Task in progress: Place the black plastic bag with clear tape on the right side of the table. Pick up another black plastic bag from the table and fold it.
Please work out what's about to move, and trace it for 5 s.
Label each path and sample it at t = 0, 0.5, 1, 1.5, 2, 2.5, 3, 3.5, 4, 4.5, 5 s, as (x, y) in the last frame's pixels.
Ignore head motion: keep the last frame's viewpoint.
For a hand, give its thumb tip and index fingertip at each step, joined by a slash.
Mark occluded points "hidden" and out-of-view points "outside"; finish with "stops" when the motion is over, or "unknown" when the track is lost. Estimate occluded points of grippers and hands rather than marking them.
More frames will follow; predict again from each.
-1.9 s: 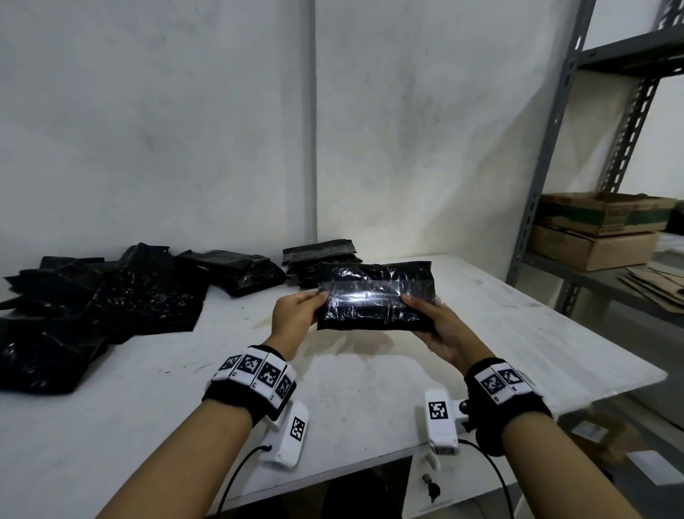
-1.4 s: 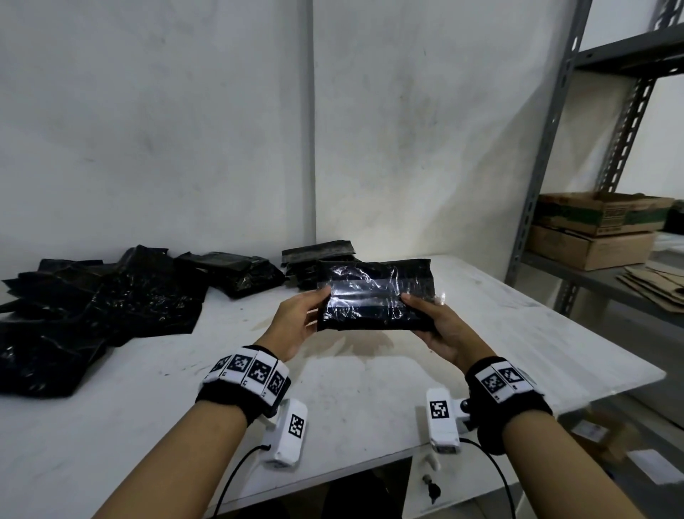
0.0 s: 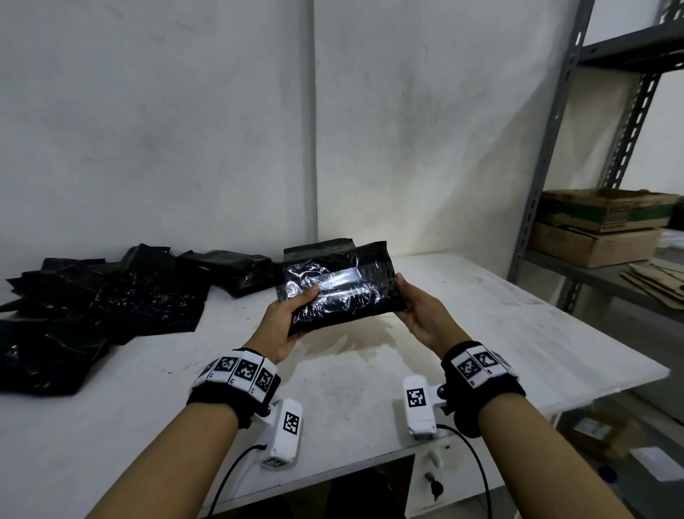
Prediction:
folded black plastic bag with clear tape: (341, 286) (339, 294) (332, 290) (314, 262) (328, 229) (320, 240) stops
black plastic bag: (221, 260) (221, 260) (221, 260) (221, 260) (221, 260) (221, 260) (221, 260) (216, 261) (214, 246) (276, 289) (331, 338)
left hand: (320, 289)/(320, 291) (316, 293)/(318, 293) (294, 271)/(314, 284) (297, 267)/(300, 268) (292, 277)/(270, 260) (300, 316)/(285, 285) (259, 285)/(260, 281) (216, 271)/(219, 282) (214, 260)/(223, 261) (242, 276)/(247, 276) (291, 315)/(297, 310)
right hand: (397, 277)/(383, 283) (380, 276)/(372, 289) (360, 287)/(363, 282) (325, 263)/(321, 265) (338, 228)/(355, 222) (324, 249)/(331, 234) (278, 252)/(275, 248) (238, 271)/(238, 256) (218, 264)/(209, 263) (283, 248)/(283, 242) (355, 292)/(353, 313)

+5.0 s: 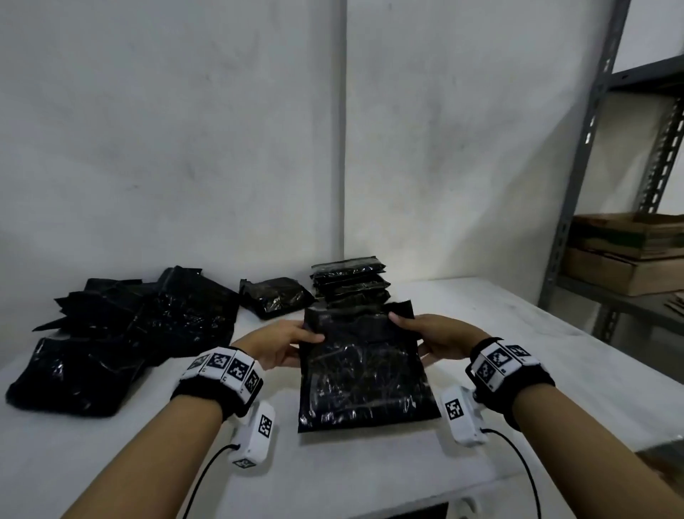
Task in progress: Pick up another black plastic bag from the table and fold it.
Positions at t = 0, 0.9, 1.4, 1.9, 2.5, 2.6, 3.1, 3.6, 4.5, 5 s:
black plastic bag: (363, 367) (370, 402) (366, 399) (365, 396) (366, 393) (366, 394) (370, 393) (369, 392) (373, 401) (375, 403)
left hand: (324, 342)/(329, 337) (317, 358)/(321, 349) (316, 358)/(311, 354) (310, 349)/(313, 348) (313, 351)/(310, 352) (310, 351)/(308, 352) (317, 357)/(312, 355) (316, 360)/(314, 360) (320, 380)/(319, 366) (320, 393)/(322, 380)
right hand: (388, 320)/(385, 341) (414, 360)/(426, 356) (409, 353)/(409, 354) (412, 349)/(406, 349) (407, 341)/(410, 345) (407, 345)/(411, 348) (409, 352)/(404, 351) (411, 359)/(406, 357) (413, 371)/(408, 361) (415, 380)/(413, 365)

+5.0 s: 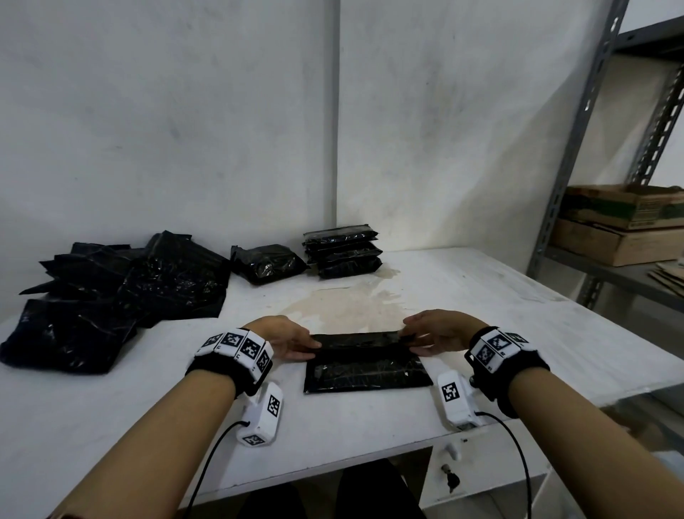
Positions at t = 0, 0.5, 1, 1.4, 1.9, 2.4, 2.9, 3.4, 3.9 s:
black plastic bag: (364, 362) (364, 365) (363, 365) (363, 369) (365, 367) (358, 368) (357, 368) (362, 370) (411, 373)
left hand: (311, 353)/(313, 341) (310, 362)/(316, 342) (304, 348)/(296, 333) (359, 355)/(371, 348) (344, 358)/(365, 351) (327, 334)/(338, 336) (287, 332)/(285, 336) (355, 372)/(365, 348) (404, 386)/(408, 351)
right hand: (403, 340)/(402, 327) (407, 353)/(404, 338) (407, 352)/(403, 339) (402, 350)/(396, 337) (414, 331)/(411, 335) (379, 355)/(373, 350) (381, 355)/(374, 350) (381, 356)/(374, 349) (425, 357)/(419, 351)

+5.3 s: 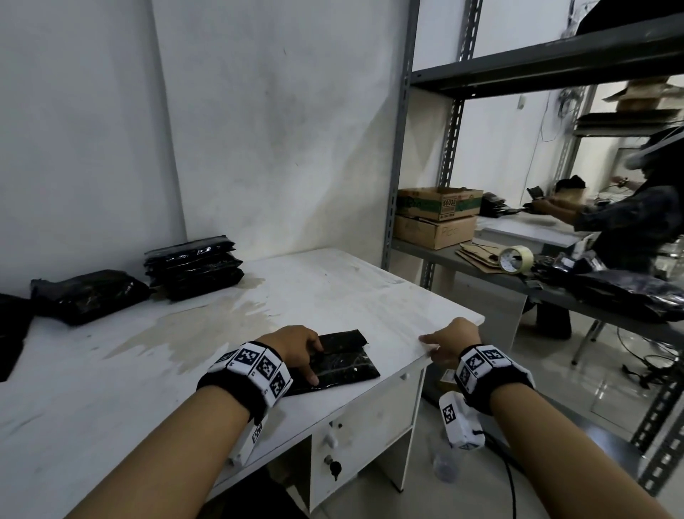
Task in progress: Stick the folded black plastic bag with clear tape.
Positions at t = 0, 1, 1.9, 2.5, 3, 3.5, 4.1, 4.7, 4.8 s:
right hand: (424, 348)/(437, 346) (413, 334)/(435, 327) (405, 332)/(426, 327) (413, 336)/(421, 341) (434, 350)/(439, 349) (432, 348)/(440, 353) (425, 369)/(422, 359) (423, 362)/(424, 360) (421, 357)/(422, 356)

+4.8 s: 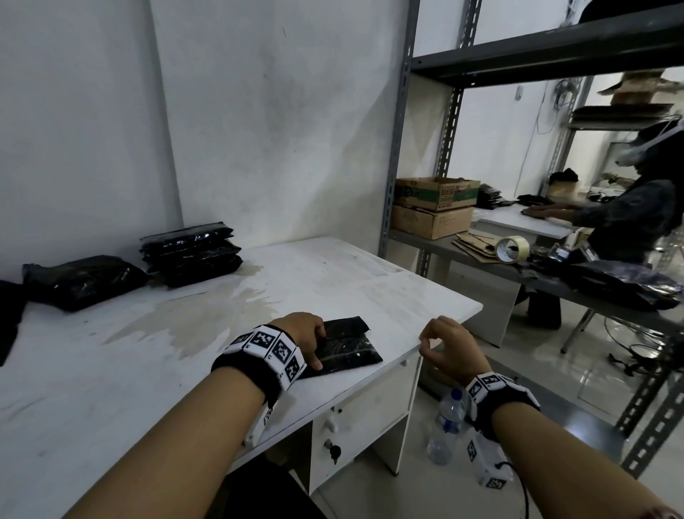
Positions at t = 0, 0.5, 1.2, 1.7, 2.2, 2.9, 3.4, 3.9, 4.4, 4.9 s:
black plastic bag: (336, 346) (335, 345) (336, 346) (335, 345) (329, 333) (328, 323) stops
left hand: (320, 367)/(323, 334) (320, 368)/(322, 334) (320, 367)/(322, 335) (320, 368)/(323, 335) (311, 353)/(317, 322) (308, 342)/(316, 316) (306, 339)/(318, 316) (307, 335)/(319, 314) (307, 336)/(319, 314) (304, 331)/(316, 315)
right hand: (422, 344)/(424, 342) (411, 329)/(418, 332) (410, 322)/(428, 322) (416, 316)/(434, 320) (388, 297)/(382, 294) (366, 286)/(359, 286) (369, 280)/(361, 285) (373, 277)/(364, 281) (365, 284)/(361, 281) (381, 278)/(372, 284)

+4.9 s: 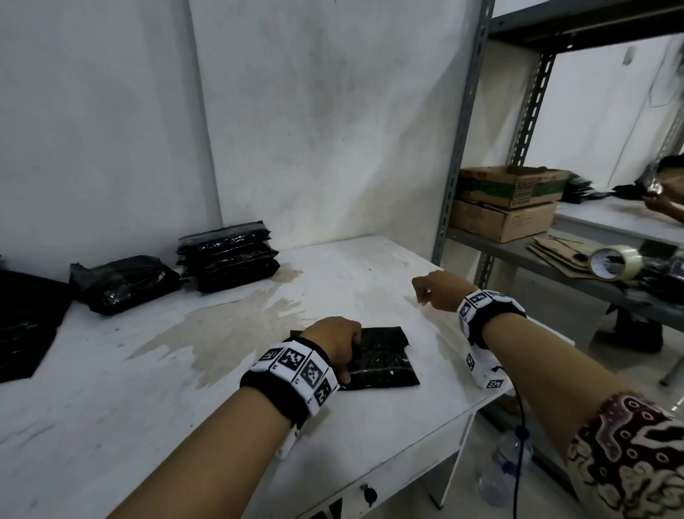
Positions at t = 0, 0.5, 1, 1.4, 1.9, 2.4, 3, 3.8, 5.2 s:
black plastic bag: (368, 358) (366, 357) (366, 355) (363, 354) (363, 355) (356, 358) (356, 360) (348, 361) (348, 361)
strip of clear tape: (423, 307) (443, 298) (477, 283) (482, 283) (410, 229) (355, 285) (343, 267) (349, 295) (344, 327)
left hand: (339, 363)/(354, 342) (343, 378)/(357, 341) (348, 379)/(358, 341) (349, 374)/(358, 335) (347, 379)/(351, 344) (337, 353)/(335, 351) (360, 361)/(330, 322) (297, 327)/(290, 325) (278, 335)/(275, 337)
right hand: (436, 296)/(424, 303) (460, 281)/(443, 286) (491, 249)/(475, 247) (487, 242)/(477, 240) (409, 180)/(402, 178) (369, 213)/(377, 202) (367, 209)/(376, 199) (407, 259)/(407, 261) (410, 324)/(414, 325)

